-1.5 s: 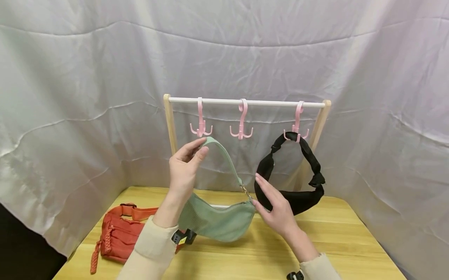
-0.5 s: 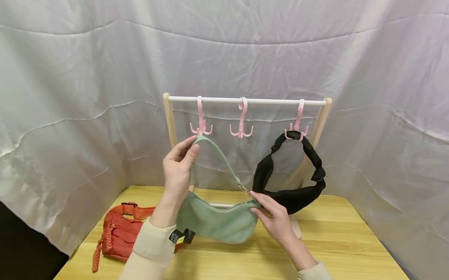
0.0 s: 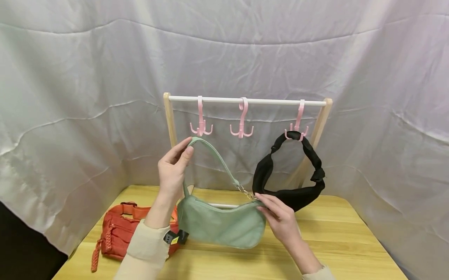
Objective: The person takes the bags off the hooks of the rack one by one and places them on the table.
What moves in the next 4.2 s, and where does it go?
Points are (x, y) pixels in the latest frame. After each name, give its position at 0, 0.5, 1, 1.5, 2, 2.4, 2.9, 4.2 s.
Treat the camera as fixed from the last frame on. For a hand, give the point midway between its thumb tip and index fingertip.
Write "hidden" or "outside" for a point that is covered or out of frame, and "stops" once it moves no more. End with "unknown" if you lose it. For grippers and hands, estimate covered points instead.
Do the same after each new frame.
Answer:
mint green shoulder bag: (223, 223) (228, 227) (233, 225) (235, 220) (238, 220) (239, 220) (238, 225) (240, 241)
left hand: (193, 143) (191, 147) (196, 155) (201, 164) (203, 174) (205, 183) (205, 190) (210, 206)
right hand: (258, 201) (265, 199) (270, 197) (274, 195) (277, 196) (278, 195) (277, 197) (276, 212)

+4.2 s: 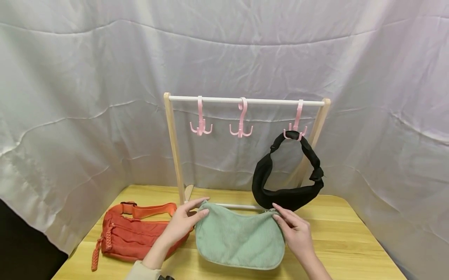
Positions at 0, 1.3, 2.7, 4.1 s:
right hand: (275, 211) (266, 211) (261, 216) (264, 209)

